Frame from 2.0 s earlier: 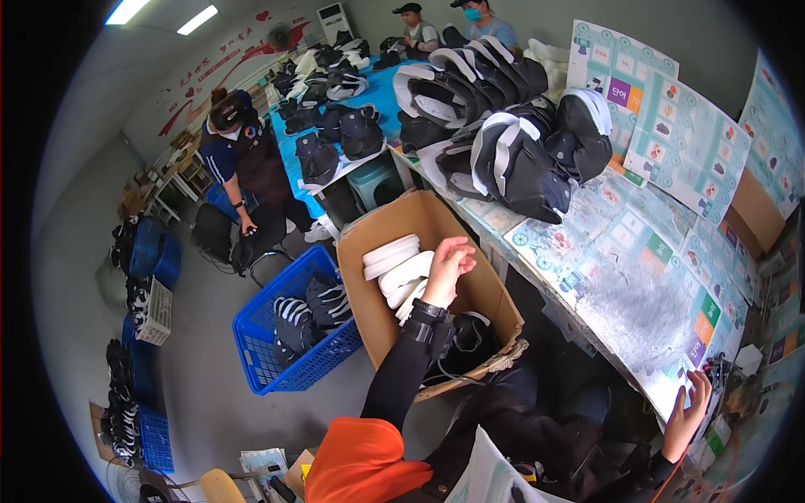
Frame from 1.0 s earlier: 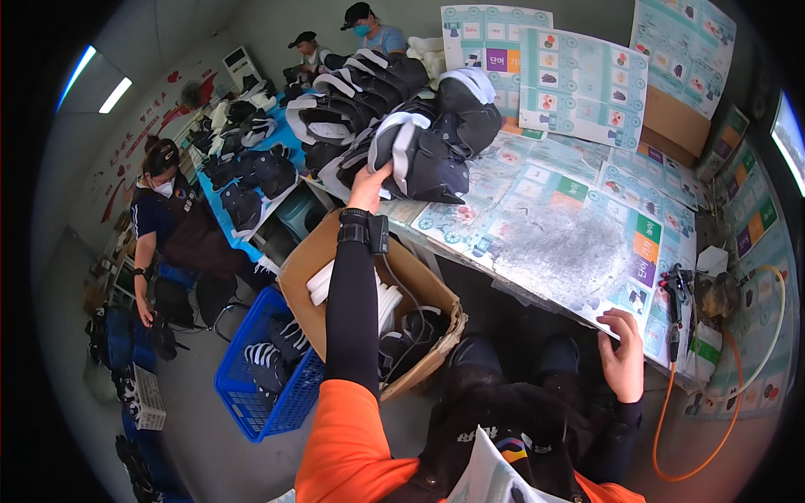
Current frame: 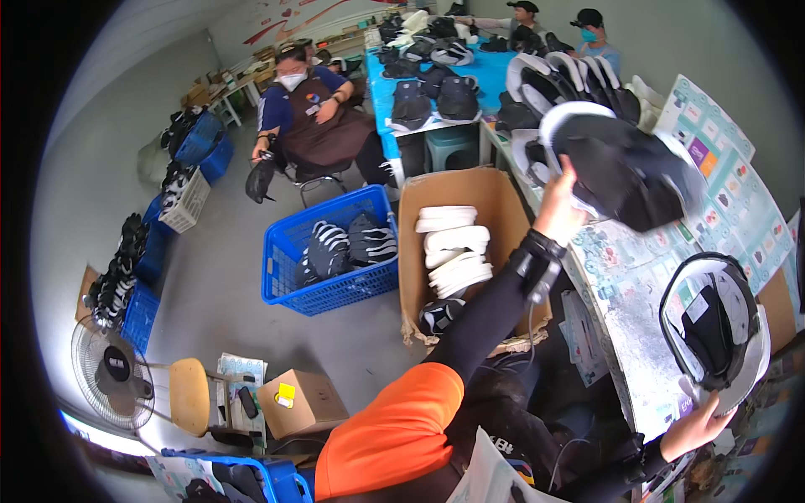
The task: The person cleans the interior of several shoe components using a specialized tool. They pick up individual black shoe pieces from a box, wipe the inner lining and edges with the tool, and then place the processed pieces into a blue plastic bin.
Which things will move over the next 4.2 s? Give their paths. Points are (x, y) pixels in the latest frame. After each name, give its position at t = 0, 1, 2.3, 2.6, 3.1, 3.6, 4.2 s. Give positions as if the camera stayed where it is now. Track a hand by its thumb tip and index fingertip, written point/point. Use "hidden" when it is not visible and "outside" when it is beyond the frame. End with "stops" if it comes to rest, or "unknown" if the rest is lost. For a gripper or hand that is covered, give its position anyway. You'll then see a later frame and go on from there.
black shoe upper with white edging: (717, 329) (692, 357) (540, 356) (537, 368) (545, 371) (538, 380) (535, 384)
black shoe upper with white edging: (621, 166) (581, 193) stops
left hand: (564, 157)/(586, 157) (532, 208)/(507, 189) (525, 335)/(536, 318) (519, 358)/(521, 345) (520, 364)/(524, 354) (513, 350)/(510, 350) (510, 350)/(507, 356)
right hand: (720, 390)/(732, 385) (700, 422)/(710, 418) (563, 363)/(580, 340) (560, 381)/(570, 365) (571, 383)/(574, 380) (566, 381)/(565, 382) (560, 394)/(562, 388)

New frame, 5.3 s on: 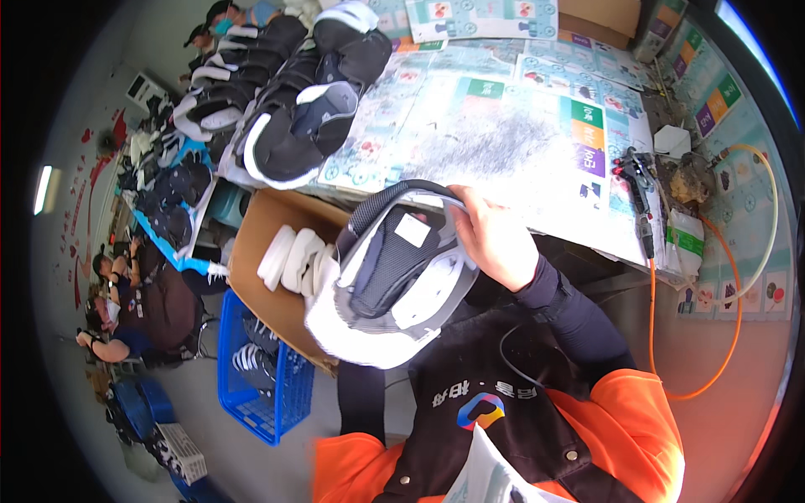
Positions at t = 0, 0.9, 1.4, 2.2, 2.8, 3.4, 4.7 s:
black shoe upper with white edging: (396, 270) (499, 137) (497, 125) (511, 132) stops
black and red spray gun with hoses: (638, 186) (638, 186) (627, 164) (586, 183) (601, 162) (592, 169) (594, 177)
left hand: (356, 240)/(371, 221) (445, 112)/(433, 99) (476, 91)/(474, 99) (489, 93)/(483, 96) (493, 93)/(486, 96) (491, 93)/(477, 88) (487, 89)/(474, 79)
right hand: (458, 215)/(457, 192) (516, 201)/(503, 212) (605, 182)/(628, 174) (588, 203)/(587, 200) (597, 184)/(594, 183) (586, 194)/(585, 188) (590, 204)/(588, 192)

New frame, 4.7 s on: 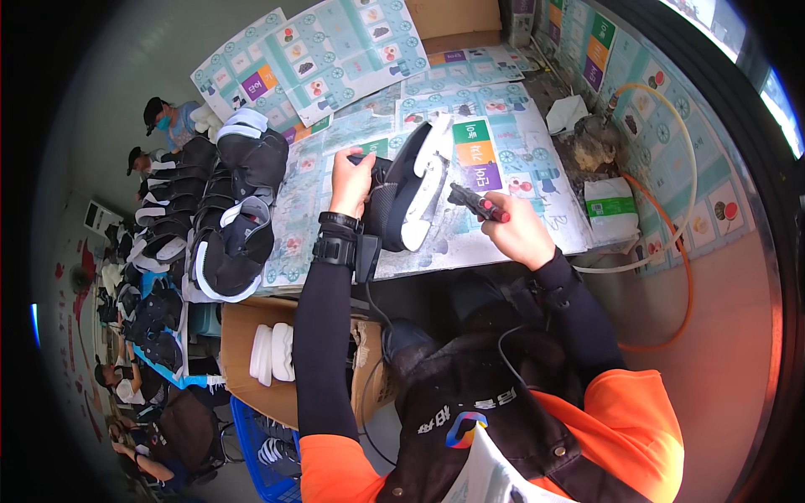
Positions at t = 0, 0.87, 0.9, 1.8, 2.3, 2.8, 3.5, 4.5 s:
black shoe upper with white edging: (407, 186) (407, 168) (408, 169) (395, 188) (398, 190) (396, 191) (398, 195) (407, 194)
black and red spray gun with hoses: (477, 202) (468, 194) (470, 190) (459, 205) (458, 200) (452, 215) (462, 206) (459, 203)
left hand: (372, 155)/(359, 149) (372, 147)/(354, 148) (374, 147)/(355, 148) (360, 173)/(344, 171) (360, 174)/(345, 173) (360, 175)/(345, 174) (358, 184)/(356, 177) (370, 178)/(363, 154)
right hand: (488, 225)/(484, 214) (480, 210)/(476, 211) (481, 205)/(478, 205) (472, 216)/(470, 214) (468, 217)/(463, 215) (466, 225)/(463, 222) (472, 217)/(474, 215) (474, 212)/(468, 211)

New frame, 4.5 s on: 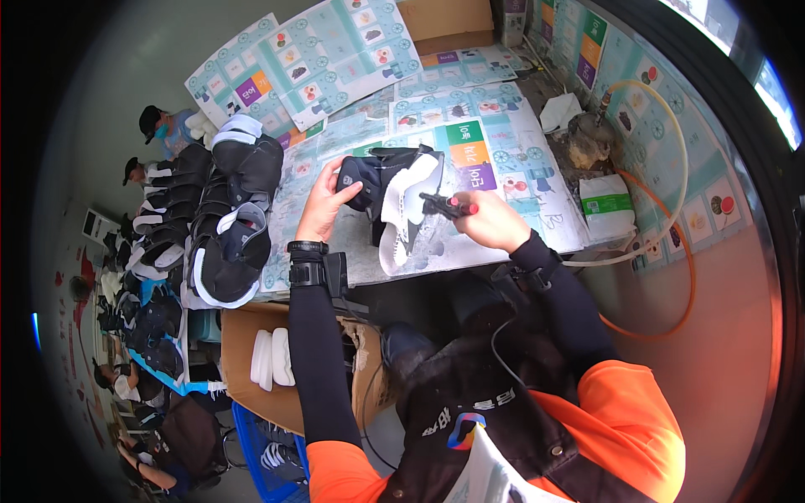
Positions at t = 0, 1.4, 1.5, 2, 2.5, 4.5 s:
black and red spray gun with hoses: (448, 206) (466, 193) (462, 198) (454, 220) (459, 213) (437, 196)
left hand: (358, 184)/(351, 160) (356, 163)/(359, 165) (359, 156)/(359, 169) (367, 156)/(364, 177) (370, 158)/(367, 176) (350, 166)/(349, 173)
right hand: (463, 214)/(458, 214) (475, 207)/(475, 207) (474, 210)/(474, 210) (464, 231)/(466, 227) (473, 222)/(470, 222) (458, 212)/(459, 212)

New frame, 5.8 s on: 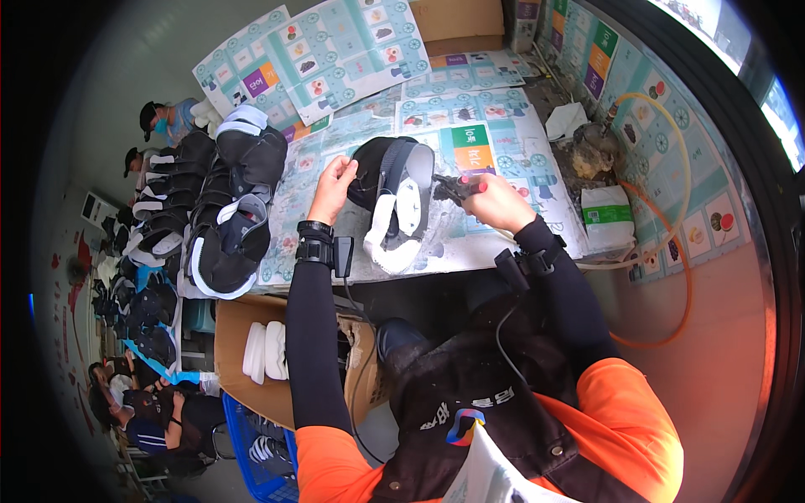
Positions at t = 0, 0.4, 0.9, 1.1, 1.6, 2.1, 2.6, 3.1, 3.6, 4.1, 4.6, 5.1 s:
black and red spray gun with hoses: (457, 190) (457, 190) (456, 202) (456, 209) (459, 194) (457, 195) (451, 203) (460, 204) (449, 186) (444, 210) (450, 216) (491, 196)
left hand: (356, 163)/(354, 172) (356, 164)/(354, 173) (356, 163)/(353, 173) (356, 163)/(354, 172) (354, 167)/(356, 167) (312, 232)/(304, 221) (353, 269)/(332, 247) (381, 255)/(372, 231) (387, 252)/(371, 228) (352, 215)/(337, 205) (364, 198)/(318, 182) (347, 169)/(340, 189)
right hand: (469, 202)/(472, 203) (470, 206)/(471, 206) (471, 217)/(475, 218) (468, 227)/(476, 227) (470, 205)/(470, 204) (467, 210)/(471, 211) (464, 218)/(469, 219) (472, 217)/(476, 217) (461, 207)/(468, 211) (464, 233)/(462, 231) (472, 239)/(474, 238) (496, 222)/(491, 214)

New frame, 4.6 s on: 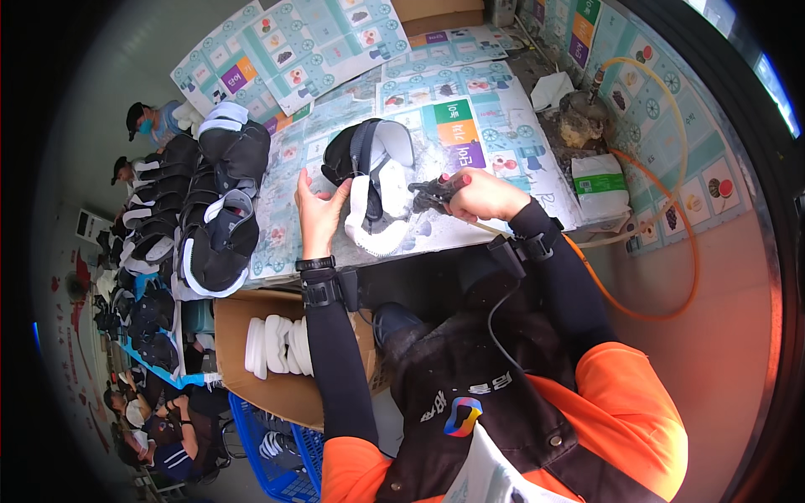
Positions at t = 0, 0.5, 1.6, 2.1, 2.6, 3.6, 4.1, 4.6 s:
black shoe upper with white edging: (372, 182) (372, 177) (304, 211) (301, 175) (356, 167) (348, 169) (361, 144) (360, 148)
black and red spray gun with hoses: (436, 192) (477, 169) (506, 189) (502, 192) (446, 193) (434, 211) (460, 187) (453, 186)
left hand: (349, 181)/(303, 169) (329, 154)/(324, 174) (282, 195)/(276, 188) (342, 163)/(342, 150) (408, 146)/(406, 136) (389, 145)/(393, 134) (409, 155)/(409, 135) (404, 155)/(401, 140)
right hand: (460, 215)/(463, 214) (484, 195)/(479, 188) (517, 216)/(505, 204) (510, 217)/(500, 210) (460, 208)/(458, 203) (450, 222)/(449, 218) (468, 205)/(468, 196) (462, 201)/(463, 195)

